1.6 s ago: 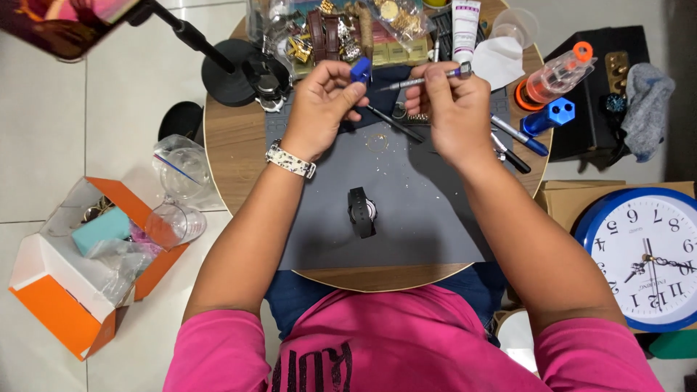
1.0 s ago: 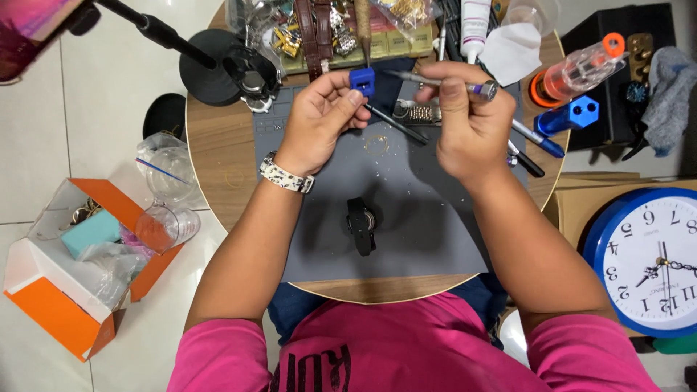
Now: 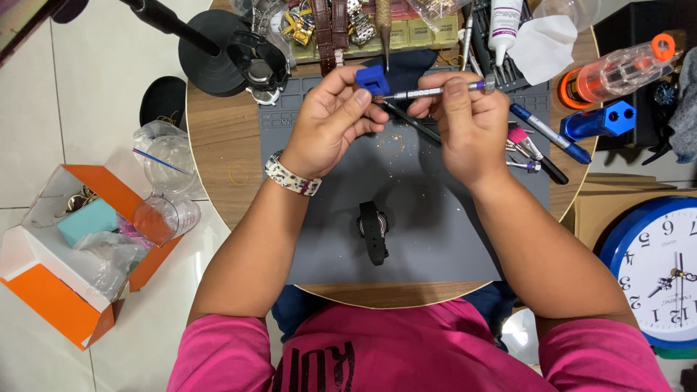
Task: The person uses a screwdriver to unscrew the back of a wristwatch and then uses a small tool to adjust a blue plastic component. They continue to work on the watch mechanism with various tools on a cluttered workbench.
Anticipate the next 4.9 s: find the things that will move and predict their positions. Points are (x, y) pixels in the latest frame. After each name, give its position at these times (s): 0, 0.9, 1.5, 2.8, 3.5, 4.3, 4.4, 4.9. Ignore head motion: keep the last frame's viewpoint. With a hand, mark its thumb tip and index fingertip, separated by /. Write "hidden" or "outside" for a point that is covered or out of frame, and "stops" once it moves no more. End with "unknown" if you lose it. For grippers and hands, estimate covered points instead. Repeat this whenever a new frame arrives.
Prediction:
blue plastic magnetizer block: (372, 81) (359, 80) (363, 94) (356, 117) (349, 121) (344, 130) (345, 129) (357, 125)
silver precision screwdriver with purple band: (438, 91) (469, 79) (463, 89) (412, 164) (459, 159) (425, 181) (425, 179) (411, 174)
left hand: (367, 96)/(372, 78) (360, 88)/(359, 79) (365, 104)/(351, 105) (335, 89)/(380, 107) (325, 92)/(379, 103) (311, 88)/(376, 128) (313, 88)/(377, 127) (330, 104)/(384, 116)
right hand: (452, 81)/(425, 82) (485, 69)/(458, 70) (469, 87)/(452, 80) (394, 157)/(389, 150) (436, 153)/(442, 141) (400, 183)/(396, 160) (400, 181)/(396, 160) (387, 169)/(380, 154)

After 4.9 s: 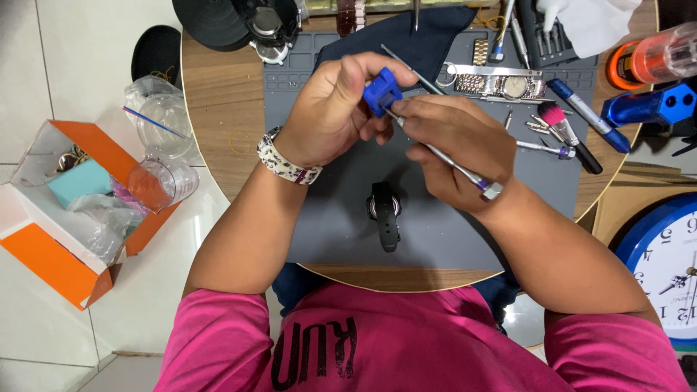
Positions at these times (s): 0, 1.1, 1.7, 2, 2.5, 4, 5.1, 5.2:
blue plastic magnetizer block: (382, 93) (399, 85) (401, 85) (401, 82) (383, 66) (401, 82) (395, 75) (397, 75)
silver precision screwdriver with purple band: (443, 156) (463, 146) (469, 127) (491, 117) (474, 126) (473, 124) (454, 136) (460, 129)
left hand: (354, 64)/(413, 83) (405, 104)/(424, 69) (409, 106)/(424, 70) (408, 102)/(425, 68) (390, 89)/(409, 42) (407, 102)/(427, 68) (396, 96)/(421, 54) (397, 99)/(421, 57)
right hand: (415, 148)/(408, 129) (447, 118)/(425, 113) (439, 110)/(445, 93) (449, 103)/(446, 102) (449, 114)/(442, 94) (443, 107)/(445, 102) (434, 120)/(420, 106) (435, 119)/(421, 108)

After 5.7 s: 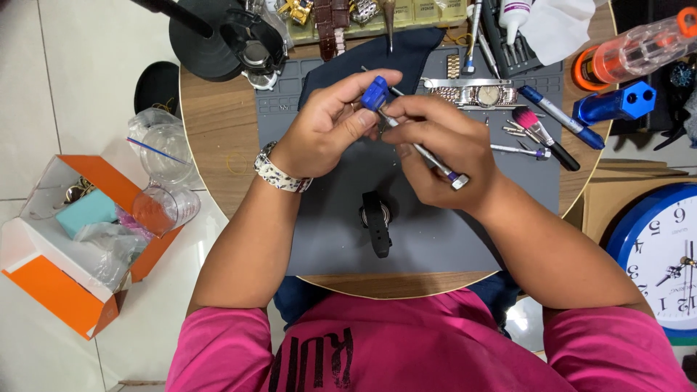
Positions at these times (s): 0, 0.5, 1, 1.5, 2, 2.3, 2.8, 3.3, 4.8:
blue plastic magnetizer block: (375, 94) (374, 94) (376, 91) (376, 93) (375, 94) (378, 94) (369, 83) (385, 93) (389, 98)
silver precision screwdriver with purple band: (421, 149) (418, 155) (426, 151) (429, 151) (425, 149) (435, 140) (457, 109) (449, 123) (447, 124)
left hand: (376, 114)/(395, 79) (375, 114)/(396, 80) (375, 112)/(395, 80) (376, 115)/(396, 82) (376, 112)/(395, 78) (382, 111)/(397, 80) (377, 103)/(380, 62) (388, 114)/(395, 77) (392, 117)/(401, 84)
right hand: (405, 135)/(391, 137) (404, 139)/(386, 141) (410, 137)/(389, 138) (410, 138)/(389, 140) (404, 131)/(392, 127) (408, 127)/(400, 119) (427, 102)/(432, 93) (418, 116)/(415, 110) (418, 114)/(413, 113)

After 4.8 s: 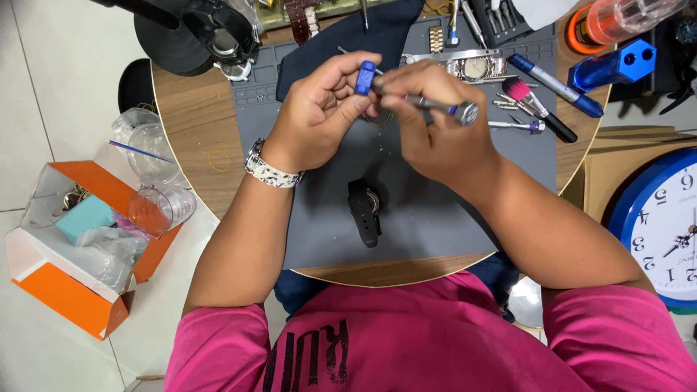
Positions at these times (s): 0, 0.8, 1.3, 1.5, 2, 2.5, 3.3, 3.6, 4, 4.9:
silver precision screwdriver with purple band: (424, 102) (422, 104) (426, 99) (434, 90) (436, 91) (443, 79) (437, 90) (437, 91) (429, 93) (429, 96)
right hand: (391, 94)/(388, 93) (394, 95)/(391, 94) (396, 89)/(390, 93) (400, 83)/(395, 86) (397, 83)/(403, 83) (404, 76)/(407, 81) (391, 73)/(396, 86) (392, 71)/(396, 84) (389, 75)/(393, 87) (386, 79)/(393, 90)

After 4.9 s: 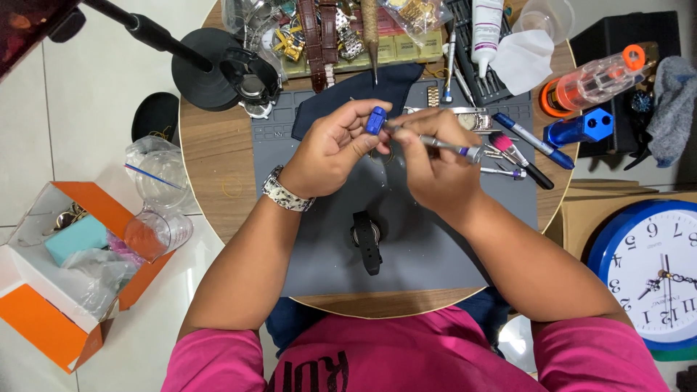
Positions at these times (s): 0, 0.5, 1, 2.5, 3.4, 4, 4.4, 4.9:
blue plastic magnetizer block: (376, 121) (376, 119) (376, 119) (374, 121) (363, 113) (342, 109) (356, 105) (365, 115)
silver precision screwdriver with purple band: (433, 142) (436, 139) (437, 138) (435, 135) (446, 130) (437, 132) (417, 136) (421, 138)
left hand: (375, 136)/(388, 107) (375, 136)/(388, 106) (375, 137)/(388, 108) (372, 137)/(386, 108) (365, 128)/(374, 96) (359, 117)/(365, 92) (347, 110)/(373, 83) (367, 130)/(377, 90)
right hand: (399, 126)/(403, 135) (399, 126)/(404, 135) (401, 124)/(406, 133) (398, 122)/(402, 131) (416, 111)/(414, 125) (407, 123)/(405, 121) (386, 128)/(390, 120) (388, 124)/(390, 120)

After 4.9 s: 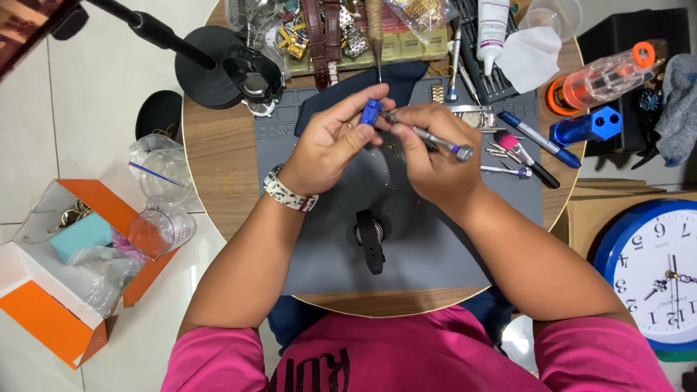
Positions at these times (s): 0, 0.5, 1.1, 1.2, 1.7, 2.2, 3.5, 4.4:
silver precision screwdriver with purple band: (427, 136) (426, 142) (423, 144) (420, 149) (419, 152) (421, 148) stops
right hand: (393, 121)/(395, 117) (394, 128)/(394, 124) (389, 132)/(389, 127) stops

